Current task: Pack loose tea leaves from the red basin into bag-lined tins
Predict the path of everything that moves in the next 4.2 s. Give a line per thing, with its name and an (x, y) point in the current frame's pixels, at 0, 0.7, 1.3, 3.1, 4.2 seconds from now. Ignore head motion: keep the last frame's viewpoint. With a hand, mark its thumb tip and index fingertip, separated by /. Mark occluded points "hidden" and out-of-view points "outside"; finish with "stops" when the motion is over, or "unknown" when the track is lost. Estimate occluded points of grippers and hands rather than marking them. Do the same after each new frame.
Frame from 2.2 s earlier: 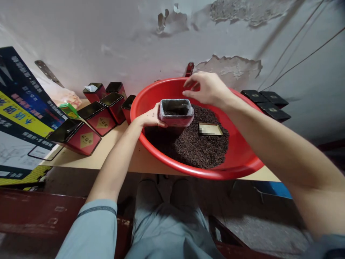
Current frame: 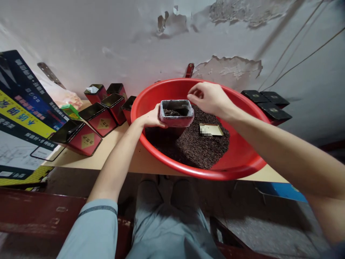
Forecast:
right hand: (187, 98)/(187, 97) (176, 151)/(183, 142) (178, 144)/(176, 142) (193, 140)/(191, 129) (176, 111)/(169, 104)

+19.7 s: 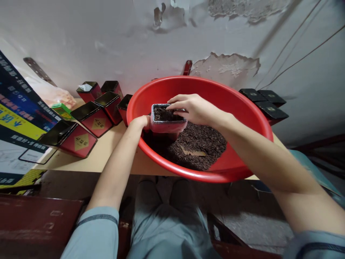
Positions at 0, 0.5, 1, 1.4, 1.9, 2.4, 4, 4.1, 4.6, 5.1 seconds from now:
clear plastic liner bag: (167, 118) (166, 118) (168, 114) (171, 109) (172, 108) (172, 110) (170, 118) (170, 118) (172, 114) (169, 110)
right hand: (173, 112)/(166, 111) (171, 126)/(162, 110) (177, 109)/(180, 114) (189, 107)/(187, 97) (184, 108)/(194, 104) (201, 99)/(201, 93) (165, 77)/(167, 98) (163, 79)/(164, 96) (165, 86)/(162, 90) (167, 68)/(163, 83)

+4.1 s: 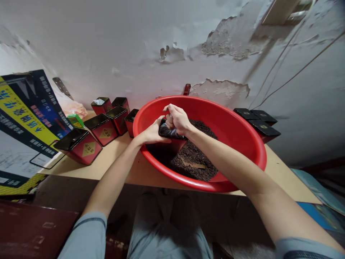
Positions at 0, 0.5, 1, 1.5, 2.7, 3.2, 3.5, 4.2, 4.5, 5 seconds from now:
red rectangular tea tin: (172, 138) (174, 139) (174, 139) (174, 139) (174, 139) (174, 139) (174, 139) (179, 139) (181, 138) (182, 139)
clear plastic liner bag: (171, 129) (173, 127) (171, 123) (178, 128) (178, 128) (176, 126) (175, 127) (180, 128) stops
left hand: (170, 142)/(169, 118) (180, 131)/(176, 120) (178, 128)/(175, 120) (178, 127)/(177, 126) (176, 126)/(179, 127) (175, 127)/(176, 128) (173, 138)/(174, 130) (178, 139)/(178, 134) stops
right hand: (166, 99)/(167, 111) (168, 104)/(165, 106) (170, 91)/(166, 101) (169, 116)/(170, 121) (183, 125)/(178, 127) (181, 126)/(179, 132) (184, 134)/(178, 136) (200, 136)/(193, 133) (203, 170)/(200, 171) (199, 169)/(195, 161)

